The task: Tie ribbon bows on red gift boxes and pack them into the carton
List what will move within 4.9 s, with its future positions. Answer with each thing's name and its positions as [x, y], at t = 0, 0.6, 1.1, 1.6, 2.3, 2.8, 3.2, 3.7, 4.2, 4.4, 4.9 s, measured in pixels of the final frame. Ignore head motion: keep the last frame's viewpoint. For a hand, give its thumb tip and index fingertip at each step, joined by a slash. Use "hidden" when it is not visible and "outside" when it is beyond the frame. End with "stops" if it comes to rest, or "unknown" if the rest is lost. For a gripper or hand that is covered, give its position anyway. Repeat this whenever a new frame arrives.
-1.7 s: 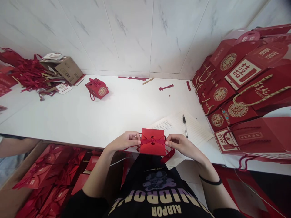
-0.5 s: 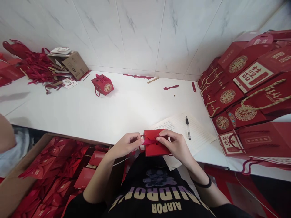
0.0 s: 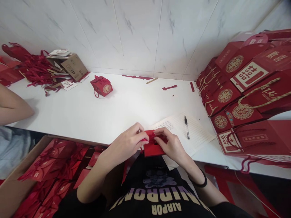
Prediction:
left hand: [145, 139]/[146, 142] [154, 129]/[154, 129] [152, 140]/[154, 141] [153, 136]/[156, 141] [150, 133]/[156, 141] [146, 136]/[151, 141] [142, 141]/[146, 143] [147, 144]/[145, 151] [146, 142]/[140, 150] [146, 141]/[141, 149] [146, 140]/[140, 147]
right hand: [156, 137]/[154, 134] [156, 139]/[157, 135] [156, 136]/[158, 137] [157, 135]/[158, 138] [160, 139]/[156, 141] [167, 140]/[162, 143] [171, 142]/[165, 143] [160, 142]/[170, 153] [161, 139]/[169, 148] [163, 139]/[170, 147] [166, 139]/[172, 146]

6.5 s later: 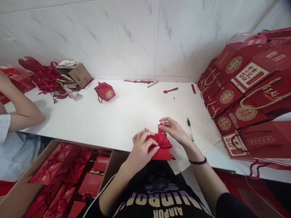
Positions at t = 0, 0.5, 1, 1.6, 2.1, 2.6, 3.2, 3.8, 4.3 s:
red gift box with ribbon bow: [160, 147] [155, 146] [147, 140] stops
left hand: [156, 146]/[157, 146] [150, 149]/[142, 135] [143, 126]/[146, 127] [146, 136]/[145, 137] [144, 138]/[146, 138] [145, 137]/[146, 138] [131, 134]/[133, 131] [138, 132]/[137, 130] [136, 134]/[137, 133]
right hand: [159, 126]/[160, 122] [160, 128]/[160, 126] [165, 129]/[164, 131] [157, 145]/[161, 155] [153, 151]/[158, 163] [158, 153]/[165, 162] [164, 132]/[166, 143] [154, 136]/[159, 143] [156, 135]/[159, 142]

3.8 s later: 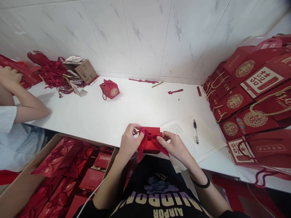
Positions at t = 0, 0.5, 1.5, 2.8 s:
left hand: [141, 132]/[141, 129] [139, 133]/[141, 132] [140, 133]/[136, 142] [140, 134]/[138, 143]
right hand: [158, 136]/[163, 143] [160, 135]/[163, 142] [157, 132]/[162, 141] [161, 131]/[164, 138]

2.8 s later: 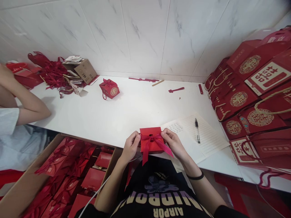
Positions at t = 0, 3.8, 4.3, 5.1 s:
red gift box with ribbon bow: [151, 140] [33, 195] [49, 186] hidden
black and clear pen: [197, 130] hidden hidden [187, 137]
left hand: [140, 134]/[138, 142] [44, 192]/outside [53, 190]/[33, 179] [139, 145]/[137, 139]

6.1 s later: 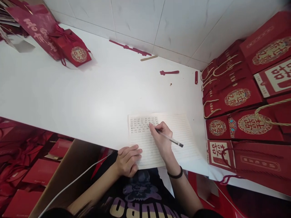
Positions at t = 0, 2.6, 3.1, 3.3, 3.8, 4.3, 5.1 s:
red gift box with gold emblem: [74, 48] [74, 48] [72, 50] [77, 48] [96, 48] [118, 87] [114, 131]
black and clear pen: [167, 137] hidden hidden hidden [174, 129] [174, 127] [163, 123]
left hand: [134, 162]/[140, 158] [88, 56]/[70, 39] [73, 52]/[51, 35] [81, 54]/[61, 38] [95, 53]/[85, 29] [109, 94]/[114, 74] [95, 121]/[97, 127]

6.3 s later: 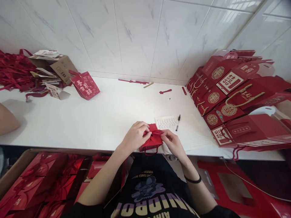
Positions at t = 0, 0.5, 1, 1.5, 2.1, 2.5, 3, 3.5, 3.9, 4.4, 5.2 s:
red gift box with gold emblem: [152, 137] [152, 137] [153, 139] [155, 134] [158, 134] [157, 134] stops
left hand: [150, 132]/[149, 136] [149, 132]/[149, 135] [152, 132]/[152, 135] [148, 129]/[152, 131] [154, 135]/[154, 137] [154, 135]/[154, 137] [154, 135]/[155, 137] [154, 135]/[154, 137] [154, 134]/[154, 136] stops
right hand: [160, 134]/[163, 140] [163, 139]/[164, 146] [173, 141]/[175, 143] [143, 145]/[138, 143] [150, 148]/[147, 150] [148, 152]/[147, 155] [145, 161]/[142, 164] [169, 134]/[172, 142] [174, 142]/[177, 146] [159, 131]/[158, 132] [162, 131]/[162, 128]

